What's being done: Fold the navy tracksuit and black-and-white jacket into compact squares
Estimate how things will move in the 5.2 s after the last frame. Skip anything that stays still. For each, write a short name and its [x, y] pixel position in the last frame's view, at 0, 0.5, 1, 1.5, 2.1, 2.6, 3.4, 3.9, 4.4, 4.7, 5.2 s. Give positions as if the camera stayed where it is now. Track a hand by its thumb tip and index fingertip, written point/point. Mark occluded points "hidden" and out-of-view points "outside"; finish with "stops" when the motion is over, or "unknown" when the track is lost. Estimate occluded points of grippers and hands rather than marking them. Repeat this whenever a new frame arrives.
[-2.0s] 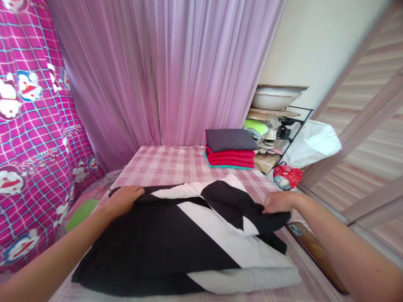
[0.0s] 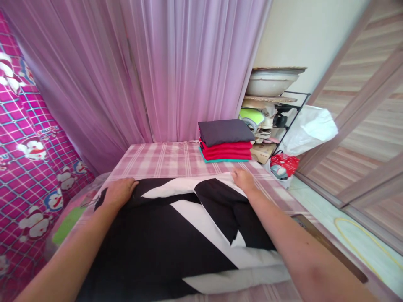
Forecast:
black-and-white jacket: [179, 235] [181, 235] [179, 235] [180, 236] [186, 240] [206, 260] [191, 235] [189, 235] [183, 234] [179, 235] [179, 236]
left hand: [137, 183]/[134, 186] [167, 193]/[162, 182] [143, 193]/[136, 182] [145, 196]/[136, 187] [187, 201]/[186, 195] [198, 172]/[191, 164] [144, 193]/[143, 190] [133, 196]/[134, 187] [168, 196]/[160, 186] stops
right hand: [234, 171]/[232, 171] [202, 195]/[200, 183] [207, 187]/[207, 178] [222, 184]/[221, 178] [274, 198]/[268, 195] [215, 171]/[205, 155] [222, 175]/[219, 172] [189, 192]/[189, 183] [184, 185]/[186, 181] [202, 182]/[205, 177] [213, 181]/[218, 178]

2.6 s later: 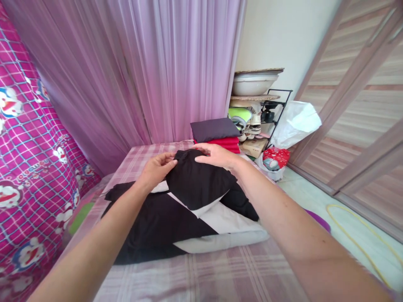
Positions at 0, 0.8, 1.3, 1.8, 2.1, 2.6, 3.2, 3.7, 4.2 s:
black-and-white jacket: [183, 213] [184, 215] [182, 215] [177, 215] [174, 216] [174, 218] [179, 217] stops
left hand: [181, 160]/[178, 156] [145, 186]/[143, 184] [135, 188]/[136, 181] [164, 187]/[158, 180] [164, 186]/[158, 180] [165, 187]/[159, 181] [165, 188]/[159, 181] [165, 187]/[159, 181] [147, 196]/[143, 187]
right hand: [195, 159]/[189, 149] [210, 167]/[208, 165] [182, 182]/[182, 176] [177, 176]/[180, 174] [194, 174]/[197, 171] [204, 173]/[209, 171] [186, 180]/[189, 174] [179, 195]/[181, 186] [180, 195]/[181, 186]

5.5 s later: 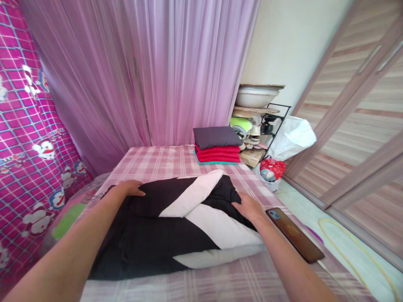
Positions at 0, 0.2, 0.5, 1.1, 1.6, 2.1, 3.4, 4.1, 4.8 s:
black-and-white jacket: [179, 225] [171, 223] [151, 198] [155, 201] [180, 200] stops
right hand: [234, 202]/[234, 196] [225, 185]/[224, 178] [186, 139]/[186, 132] [181, 194]/[189, 184] [205, 191]/[210, 180] [224, 218]/[214, 201] [171, 213]/[168, 203] [174, 249]/[161, 253] [173, 240]/[168, 239]

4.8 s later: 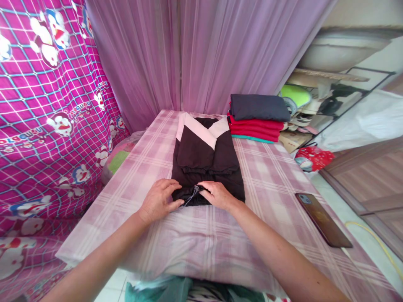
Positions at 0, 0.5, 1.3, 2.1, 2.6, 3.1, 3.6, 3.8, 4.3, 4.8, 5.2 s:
black-and-white jacket: [207, 159] [207, 161] [207, 159] [207, 160] [208, 159] [207, 161] [207, 162] [207, 162] [209, 170] [202, 153] [202, 153]
left hand: [182, 201]/[181, 189] [174, 203]/[181, 200] [198, 198]/[200, 196] [212, 193]/[218, 193] [215, 205]/[220, 195] [218, 205]/[221, 192] [165, 190]/[178, 186] [168, 195]/[184, 190] [170, 200]/[176, 201] unknown
right hand: [198, 190]/[193, 189] [201, 196]/[192, 193] [237, 192]/[232, 188] [234, 201]/[230, 192] [242, 187]/[235, 183] [224, 182]/[223, 169] [249, 203]/[233, 192] [243, 201]/[230, 193] [255, 203]/[245, 202] [231, 144]/[230, 145] [229, 147]/[230, 146]

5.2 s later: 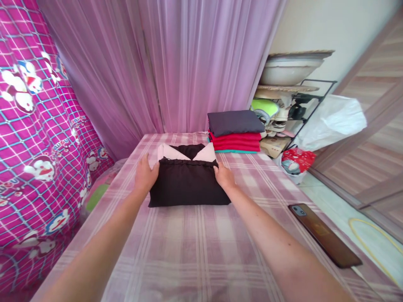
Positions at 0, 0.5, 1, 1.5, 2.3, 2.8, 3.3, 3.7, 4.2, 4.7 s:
black-and-white jacket: [188, 176] [190, 176] [188, 177] [190, 192] [192, 191] [193, 192] [193, 191] [190, 194] stops
left hand: [163, 163]/[155, 155] [193, 181]/[191, 170] [193, 183]/[189, 177] [197, 205]/[194, 190] [186, 193]/[183, 182] [187, 189]/[185, 179] [180, 181]/[180, 175] [177, 163]/[168, 154] [179, 163]/[173, 162] [194, 161]/[191, 153]
right hand: [215, 166]/[216, 165] [207, 185]/[205, 168] [218, 201]/[205, 185] [219, 220]/[209, 198] [198, 190]/[197, 182] stops

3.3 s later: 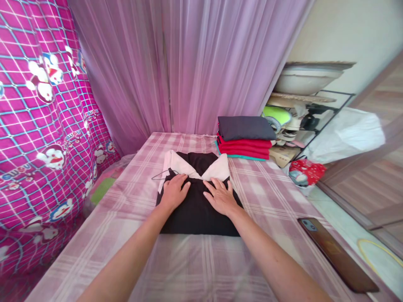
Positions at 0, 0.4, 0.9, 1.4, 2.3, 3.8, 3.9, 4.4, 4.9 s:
black-and-white jacket: [198, 193] [195, 195] [195, 199] [195, 197] [195, 194] [206, 201] [205, 195] [195, 179] [198, 180]
left hand: [187, 182]/[188, 175] [184, 163]/[176, 153] [187, 164]/[179, 162] [201, 163]/[198, 155] [179, 198]/[184, 189] [156, 197]/[158, 192] [158, 185]/[158, 184] [173, 160]/[165, 163] [197, 164]/[194, 160]

